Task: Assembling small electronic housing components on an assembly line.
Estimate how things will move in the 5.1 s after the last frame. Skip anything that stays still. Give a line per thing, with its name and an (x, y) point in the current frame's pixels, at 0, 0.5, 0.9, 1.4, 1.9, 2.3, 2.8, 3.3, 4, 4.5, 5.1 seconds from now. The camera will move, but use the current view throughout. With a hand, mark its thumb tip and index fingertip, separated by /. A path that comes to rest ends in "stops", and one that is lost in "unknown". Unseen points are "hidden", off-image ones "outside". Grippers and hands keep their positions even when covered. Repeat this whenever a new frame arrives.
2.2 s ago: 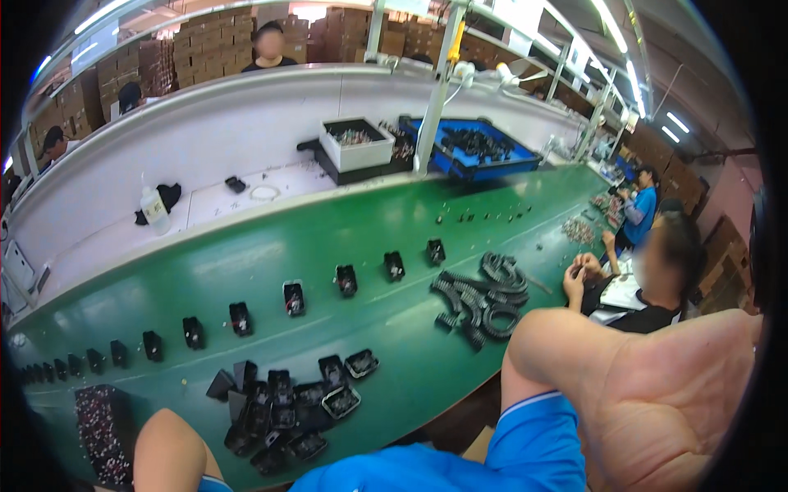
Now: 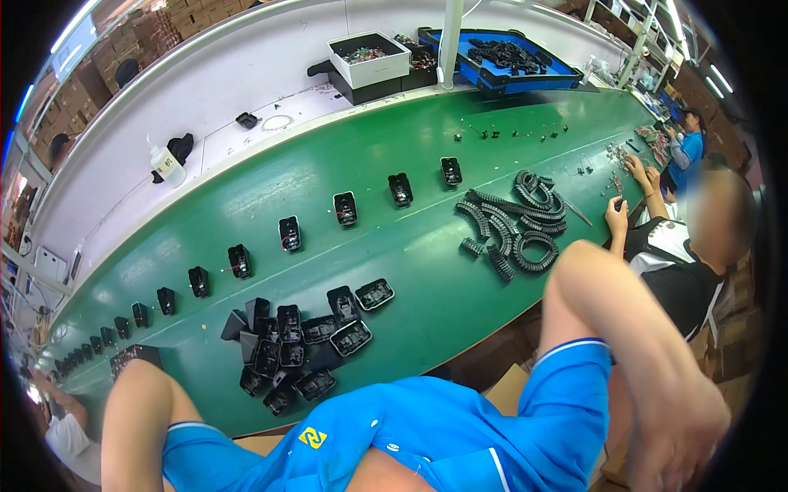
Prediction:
black plastic housing: (374, 294) (374, 294) (385, 293) (383, 273) (300, 258) (309, 264) (300, 247) (299, 243) (321, 229) (438, 146) (485, 159)
small black wired component: (458, 137) (458, 137) (458, 137) (439, 139) (416, 141) (322, 245) (309, 260) (313, 252) hidden hidden hidden
left hand: (217, 294)/(204, 258) (366, 295)/(372, 267) (378, 296)/(383, 276) (371, 270)/(387, 243) (293, 263)/(320, 242) (299, 262)/(308, 240) (284, 255)/(282, 228) (296, 255)/(283, 237) (319, 259)/(300, 230) (331, 268)/(326, 248) (359, 292)/(351, 271)

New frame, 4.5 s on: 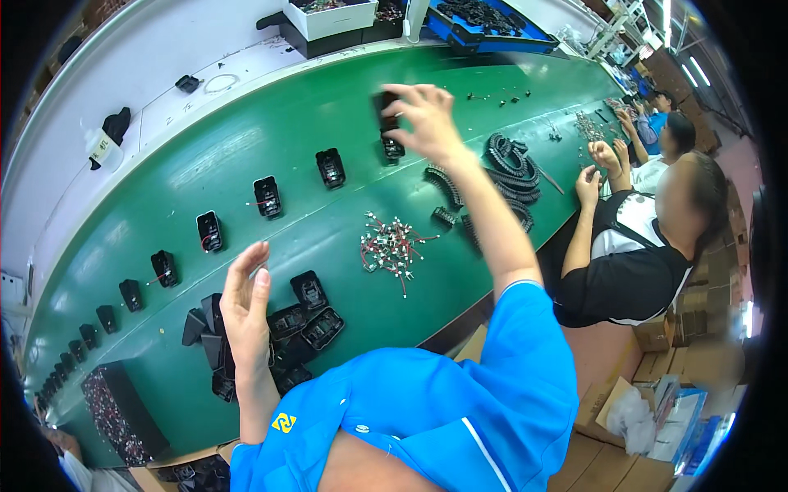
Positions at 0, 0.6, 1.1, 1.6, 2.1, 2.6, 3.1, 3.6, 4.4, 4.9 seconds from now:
black plastic housing: (389, 113) (442, 123) (425, 131) stops
black plastic housing: (309, 290) (309, 290) (315, 288) (285, 249) (271, 258) (249, 252) (269, 253) (274, 251) (292, 230) (282, 228)
small black wired component: hidden hidden hidden (399, 127) (337, 205) (316, 210) (278, 268) (277, 260) hidden hidden
left hand: (268, 274)/(260, 247) (303, 288)/(292, 264) (305, 288)/(305, 260) (282, 257)/(287, 230) (275, 259)/(269, 232) (243, 254)/(250, 226) (263, 255)/(261, 224) (247, 252)/(256, 218) (300, 245)/(265, 207) (287, 251)/(258, 221)
right hand: (393, 130)/(391, 118) (445, 135)/(445, 123) (418, 93)/(426, 92) (407, 130)/(406, 125) (348, 207)/(347, 194) (326, 220)/(325, 203) (292, 270)/(285, 262) (286, 261)/(283, 261) (296, 248)/(287, 237) (290, 270)/(278, 236)

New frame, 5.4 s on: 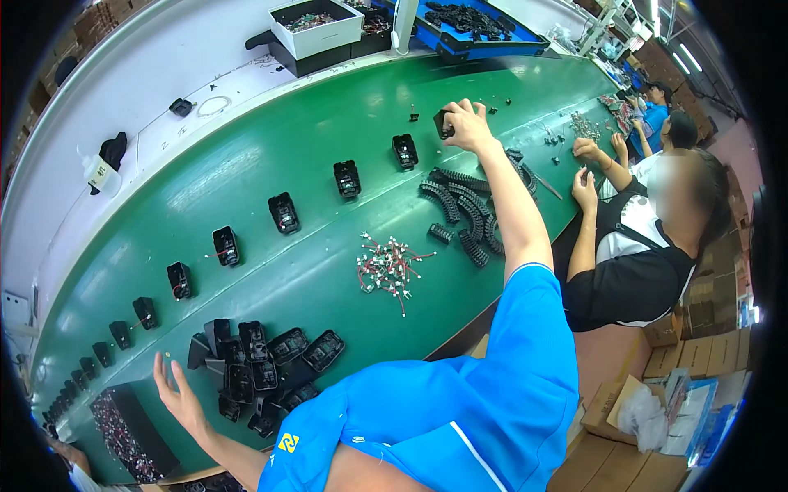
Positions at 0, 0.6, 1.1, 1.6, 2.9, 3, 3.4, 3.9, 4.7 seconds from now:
black plastic housing: (198, 351) (200, 352) (165, 367) (240, 301) (300, 262) (304, 264) (276, 261) (474, 121) (471, 128)
small black wired component: (414, 117) (414, 117) (390, 115) (354, 114) hidden hidden hidden hidden hidden
left hand: (174, 364)/(158, 351) (204, 366)/(193, 349) (158, 377)/(160, 362) (228, 317)/(233, 282) (302, 297)/(260, 254) (310, 304)/(269, 258) (293, 288)/(269, 257) (186, 346)/(178, 332) (201, 339)/(194, 325)
right hand: (448, 142)/(447, 126) (456, 150)/(456, 134) (404, 108)/(414, 107) (355, 119)/(357, 113) (302, 284)/(293, 274) (307, 286)/(300, 276) (298, 282)/(299, 267) (476, 135)/(473, 129) (448, 110)/(448, 100)

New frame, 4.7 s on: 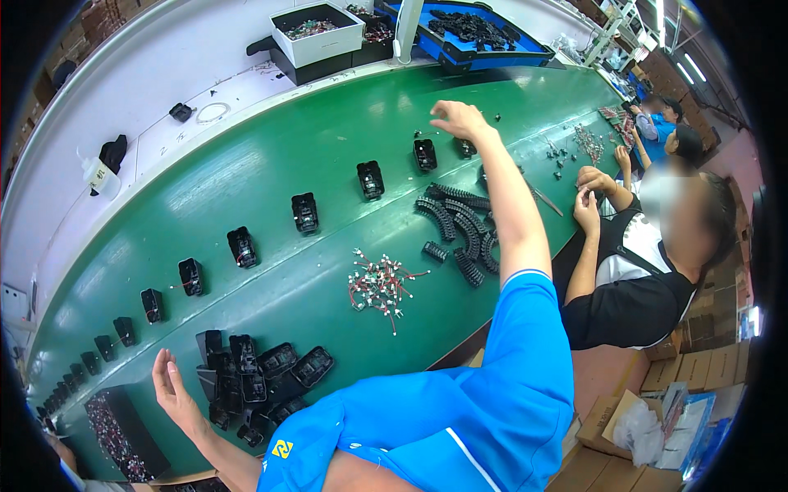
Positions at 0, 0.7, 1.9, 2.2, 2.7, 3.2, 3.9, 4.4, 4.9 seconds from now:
black plastic housing: (209, 343) (209, 343) (209, 343) (209, 343) (209, 343) (209, 343) (205, 323) (248, 302) (249, 286)
small black wired component: hidden (454, 118) (203, 333) (96, 454) hidden hidden hidden hidden hidden
small black wired component: hidden hidden hidden hidden (495, 120) (467, 126) (321, 236) (265, 314) (264, 293)
left hand: (170, 367)/(165, 352) (169, 377)/(161, 363) (186, 328)/(189, 320) (94, 444)/(88, 448) (101, 392)/(94, 383) (189, 339)/(182, 327) (194, 321)/(206, 289) (231, 298)/(232, 265) (245, 301)/(228, 266)
right hand: (434, 125)/(435, 114) (456, 116)/(456, 115) (244, 340)/(207, 347) (314, 292)/(278, 280) (498, 112)/(501, 111) (445, 116)/(462, 126) (323, 244)/(325, 230) (278, 311)/(268, 315) (275, 297)/(265, 292)

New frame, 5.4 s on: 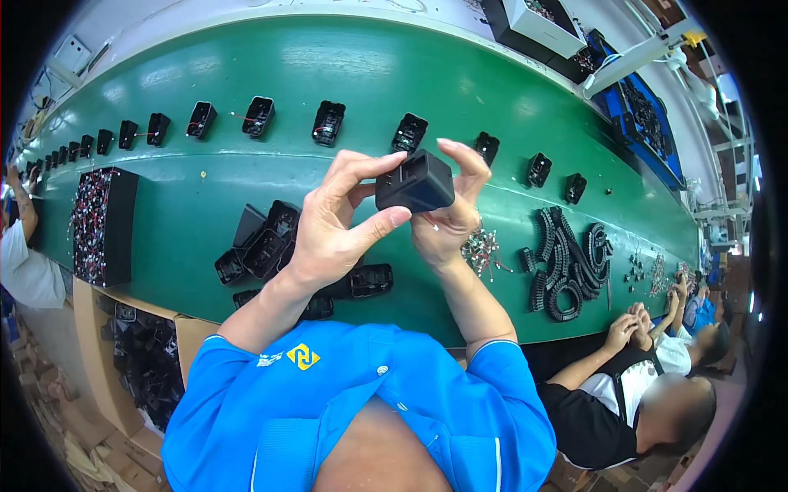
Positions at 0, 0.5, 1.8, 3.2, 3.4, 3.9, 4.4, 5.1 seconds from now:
black plastic housing: (415, 184) (544, 142) hidden (591, 199) (591, 199) (591, 199) (591, 199) hidden
black plastic housing: (250, 226) hidden (232, 191) (372, 190) (375, 189) (391, 181) (388, 171) (617, 205)
small black wired component: (607, 192) (607, 192) (601, 181) (369, 208) (375, 203) hidden hidden hidden
left hand: (403, 215)/(401, 159) (369, 186)/(362, 137) (218, 193)/(223, 181) (350, 160)/(376, 141) (352, 163)/(372, 139) (390, 185)/(387, 145) (380, 189)/(373, 153) (356, 290)/(357, 262)
right hand: (394, 202)/(403, 180) (523, 158)/(539, 150) (590, 162)/(593, 163) (381, 216)/(380, 210) (386, 209)/(385, 205) (387, 198)/(392, 192) (383, 214)/(396, 201) (613, 217)/(615, 210)

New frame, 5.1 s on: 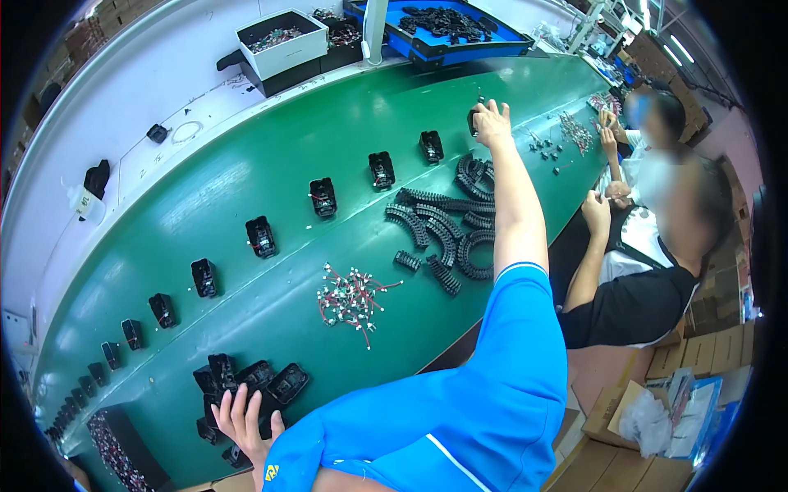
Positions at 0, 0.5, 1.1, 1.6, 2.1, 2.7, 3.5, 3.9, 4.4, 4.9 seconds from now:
black plastic housing: (475, 121) (468, 129) stops
ribbed strip of black plastic clips: (443, 276) (443, 276) (443, 276) (453, 268) (410, 300) (329, 353) (334, 352) (329, 345) (312, 339) (309, 339)
small connector with red wire: hidden hidden hidden hidden hidden hidden (338, 244) (332, 262) (333, 299) (320, 316)
left hand: (274, 410)/(255, 391) (273, 386)/(264, 363) (285, 385)/(280, 363) (300, 381)/(304, 368) (328, 338)/(347, 312) (319, 336)/(341, 325) (331, 334)/(346, 321) (322, 331)/(337, 316) (300, 327)/(311, 310) (300, 327)/(309, 310)
right hand: (482, 134)/(479, 126) (479, 140)/(470, 121) (377, 319)/(371, 309) (447, 273)/(461, 259) (400, 315)/(412, 298) (387, 311)/(400, 289) (340, 247)/(340, 238) (330, 272)/(330, 256) (322, 306)/(319, 295) (314, 324)/(312, 317)

